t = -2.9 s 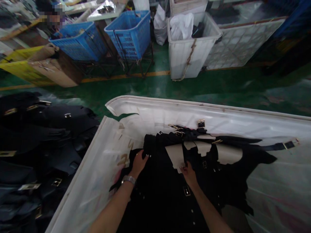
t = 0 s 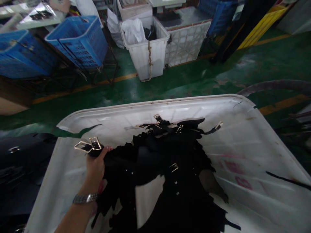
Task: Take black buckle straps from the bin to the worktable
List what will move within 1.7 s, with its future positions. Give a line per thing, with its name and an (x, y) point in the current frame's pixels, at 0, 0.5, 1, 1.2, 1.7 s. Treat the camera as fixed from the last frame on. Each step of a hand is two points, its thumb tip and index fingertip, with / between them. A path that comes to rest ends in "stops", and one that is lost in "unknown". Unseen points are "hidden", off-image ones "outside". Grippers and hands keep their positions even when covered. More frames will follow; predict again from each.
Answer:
bunch of black buckle straps: (97, 153) (101, 153) (94, 156) (93, 158) (84, 162)
black buckle strap: hidden hidden outside (109, 219) (102, 174)
left hand: (110, 146)/(106, 147) (113, 148)/(110, 151) (109, 153)/(104, 157) (99, 155)/(101, 155) (91, 159)/(100, 157)

